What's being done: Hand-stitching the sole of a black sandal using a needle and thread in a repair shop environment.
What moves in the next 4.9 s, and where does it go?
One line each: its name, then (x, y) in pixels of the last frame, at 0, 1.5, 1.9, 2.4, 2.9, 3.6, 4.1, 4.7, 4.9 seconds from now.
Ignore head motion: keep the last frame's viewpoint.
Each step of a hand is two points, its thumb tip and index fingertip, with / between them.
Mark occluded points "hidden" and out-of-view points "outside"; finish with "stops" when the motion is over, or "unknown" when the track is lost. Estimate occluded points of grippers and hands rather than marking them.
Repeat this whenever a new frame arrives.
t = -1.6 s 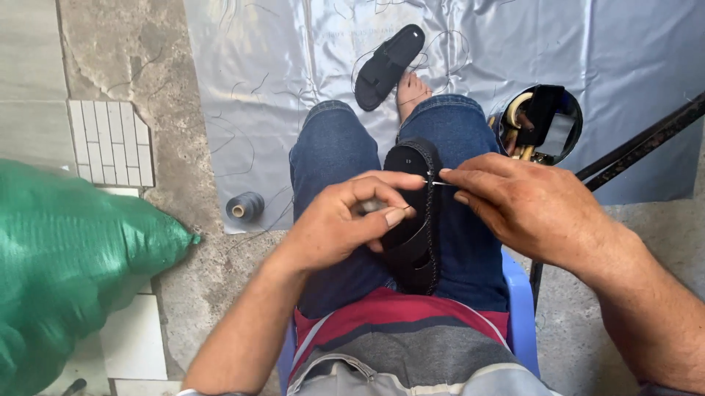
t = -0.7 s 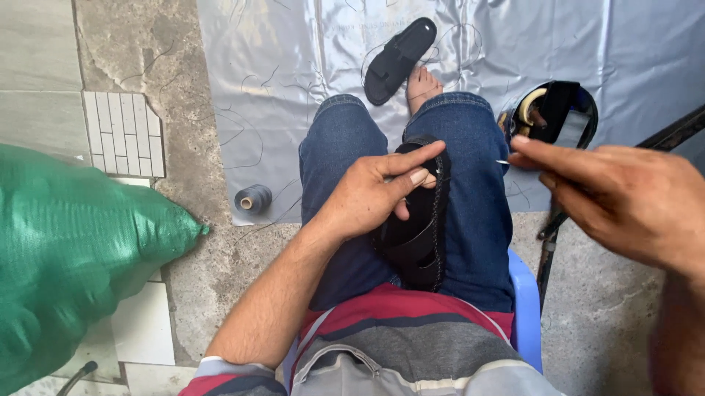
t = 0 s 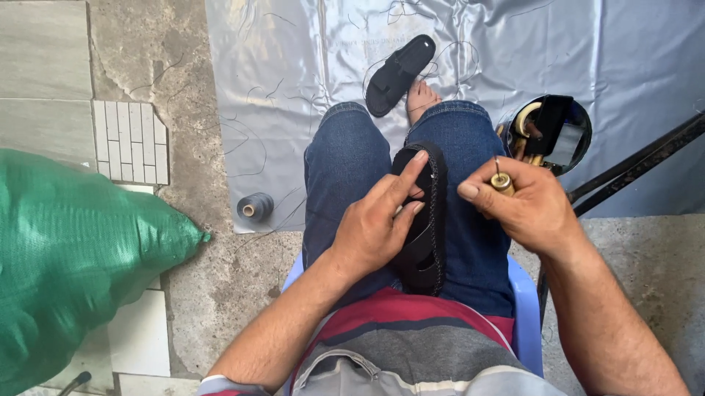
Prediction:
black sandal: (420, 220) (416, 223) (416, 223) (412, 222) (454, 218) (481, 256) (478, 256) (470, 270) (462, 280)
wooden-handled stitching awl: (502, 183) (485, 189) (492, 178) (484, 182) (563, 172) (608, 225) (587, 236) (569, 252) (553, 282)
dark stitching thread: hidden (415, 197) (413, 191) (428, 176) (424, 219) (420, 281) (420, 281) hidden hidden
left hand: (416, 204)/(420, 157) (389, 215)/(401, 210) (400, 209)/(408, 171) (412, 187)/(416, 174) (490, 274)/(483, 213) (533, 308)/(553, 257) (440, 268)/(443, 233) (412, 264)/(417, 236) (409, 279)/(416, 242)
right hand: (463, 183)/(469, 191) (456, 187)/(459, 176) (455, 187)/(452, 176) (446, 186)/(452, 184) (523, 165)/(515, 170) (587, 232)/(568, 203) (542, 220)/(542, 204) (523, 236)/(525, 220) (504, 266)/(512, 237)

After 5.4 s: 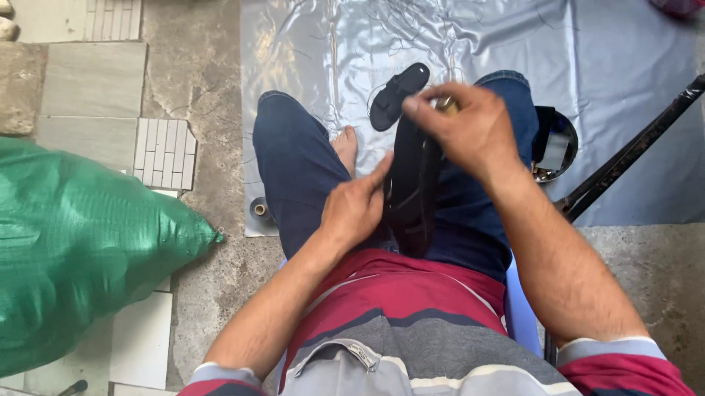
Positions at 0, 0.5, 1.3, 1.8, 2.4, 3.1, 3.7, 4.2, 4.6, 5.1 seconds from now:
black sandal: (415, 181) (406, 198) (409, 173) (396, 171) (396, 171) (396, 171) (394, 163) (399, 150) (397, 143) (392, 131)
wooden-handled stitching awl: (445, 106) (423, 128) (452, 42) (484, 75) (585, 26) (416, 135) (423, 134) (434, 134) (433, 134) (428, 131)
dark stitching thread: hidden hidden hidden (275, 171) (321, 167) (369, 156) (414, 146) (413, 151) (412, 155) (411, 160)
left hand: (378, 188)/(392, 153) (373, 199)/(383, 183) (413, 153)/(419, 134) (192, 149)/(177, 143) (243, 159)/(254, 156) (382, 151)/(381, 131) (405, 144)/(404, 136) (420, 144)/(420, 132) (421, 144)/(420, 133) (394, 152)/(400, 151)
right hand: (410, 104)/(419, 100) (397, 125)/(403, 122) (416, 52)/(407, 52) (491, 73)/(479, 67) (583, 36)/(573, 23) (438, 140)/(410, 128) (448, 138)/(418, 127) (455, 141)/(431, 127) (452, 138)/(429, 126) (437, 143)/(427, 127)

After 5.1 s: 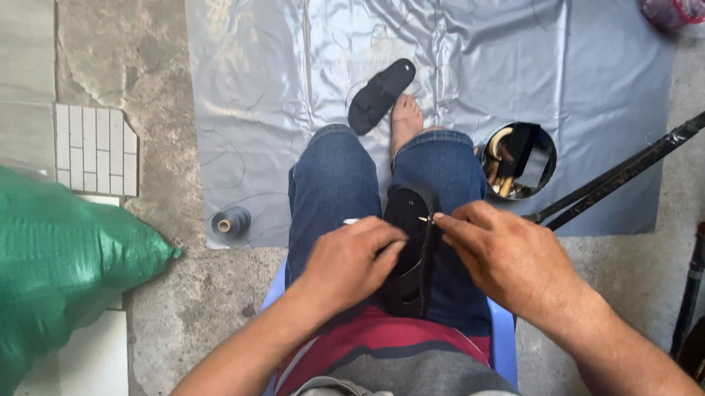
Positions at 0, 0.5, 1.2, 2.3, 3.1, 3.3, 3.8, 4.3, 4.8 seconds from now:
black sandal: (380, 96) (380, 96) (380, 96) (385, 73) (349, 28) outside (186, 23) (134, 4) (166, 19)
wooden-handled stitching awl: (438, 222) (429, 219) (517, 239) (512, 193) (496, 195) (502, 181) (484, 173) stops
dark stitching thread: (412, 238) (406, 220) hidden hidden hidden hidden hidden hidden hidden
left hand: (399, 246)/(404, 241) (399, 217)/(403, 205) (398, 223)/(428, 200) (372, 88)/(393, 76) (321, 13)/(317, 16) outside/(307, 6) (214, 34)/(217, 41) (172, 53)/(168, 38) (157, 71)/(156, 59)
right hand: (449, 241)/(437, 215) (440, 235)/(428, 212) (484, 246)/(465, 203) (492, 192)/(479, 198) (487, 173)/(470, 176) (494, 150)/(482, 148) (458, 162)/(452, 159) stops

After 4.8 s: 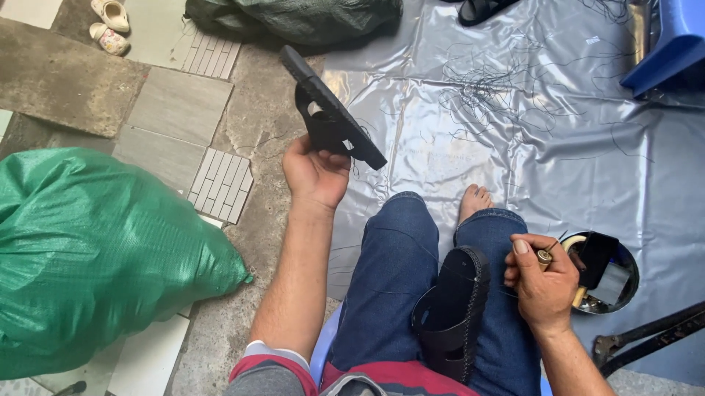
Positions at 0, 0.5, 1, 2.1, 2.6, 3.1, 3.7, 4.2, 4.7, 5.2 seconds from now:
black sandal: (332, 110) (353, 121) (354, 146) (330, 199) (349, 260) stops
wooden-handled stitching awl: (543, 257) (544, 258) (543, 259) (542, 257) (533, 275) (538, 297) (507, 295) (495, 290) (548, 294) (606, 297)
left hand: (313, 137)/(316, 130) (323, 145)/(327, 139) (329, 157)/(334, 161) (332, 198)/(327, 199) (342, 257)/(343, 258) (446, 296)/(454, 277) (429, 296)/(433, 296) (420, 268)/(436, 276) (444, 281)/(453, 260) (450, 293)/(457, 280)
right hand: (521, 241)/(518, 238) (521, 242)/(518, 239) (522, 241)/(519, 240) (521, 241)/(518, 238) (512, 264)/(503, 253) (508, 286)/(511, 284) (479, 297)/(472, 299) (466, 284)/(463, 275) (683, 264)/(680, 258) (569, 287)/(569, 280)

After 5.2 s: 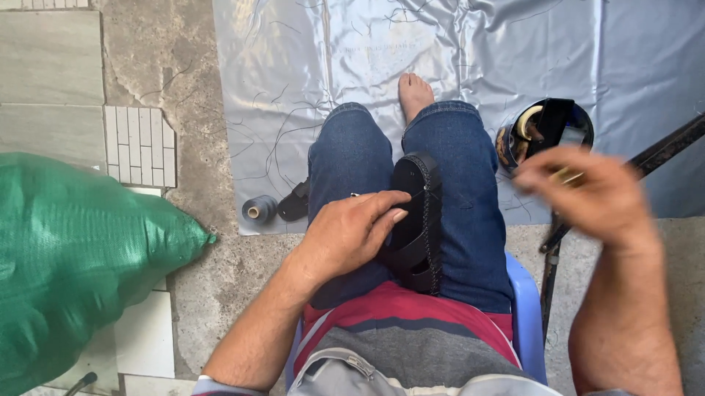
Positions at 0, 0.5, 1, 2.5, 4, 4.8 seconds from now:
black sandal: (414, 224) (414, 224) (414, 224) (411, 226) (418, 211) (419, 221)
wooden-handled stitching awl: (566, 177) (470, 185) (480, 188) (445, 188) (454, 187) (507, 183)
dark stitching thread: (414, 199) (423, 193) (429, 191) (423, 194) (432, 196) hidden
left hand: (401, 216)/(407, 198) (397, 214)/(405, 199) (417, 213)/(410, 180) (424, 206)/(420, 197) (426, 200)/(432, 197) (419, 187)/(440, 159)
right hand: (528, 175)/(527, 166) (441, 185)/(441, 175) (444, 189)/(442, 187) (467, 194)/(433, 181) (460, 193)/(442, 177) (476, 198)/(467, 179)

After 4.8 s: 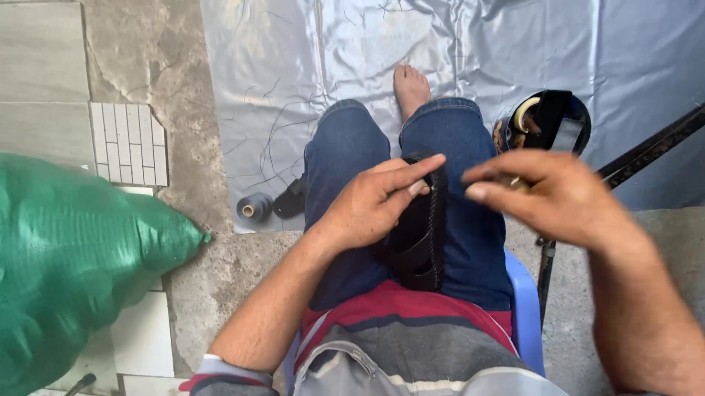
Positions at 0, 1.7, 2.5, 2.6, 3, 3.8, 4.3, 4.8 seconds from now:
wooden-handled stitching awl: (509, 183) (481, 192) (489, 184) (485, 180) (460, 212) (486, 225) (476, 204) (452, 205)
dark stitching thread: hidden (418, 192) (387, 183) (384, 179) (396, 211) (401, 203) (405, 199) hidden
left hand: (419, 188)/(440, 159) (391, 212)/(401, 197) (416, 199)/(406, 179) (410, 188)/(406, 176) (423, 233)/(399, 183) (437, 233)/(437, 207) (219, 207)/(185, 189) (426, 220)/(425, 211)
right hand: (477, 199)/(468, 178) (466, 190)/(461, 156) (450, 188)/(449, 180) (446, 185)/(446, 178) (430, 210)/(433, 197) (460, 235)/(458, 219) (499, 227)/(470, 202) (478, 216)/(447, 198)

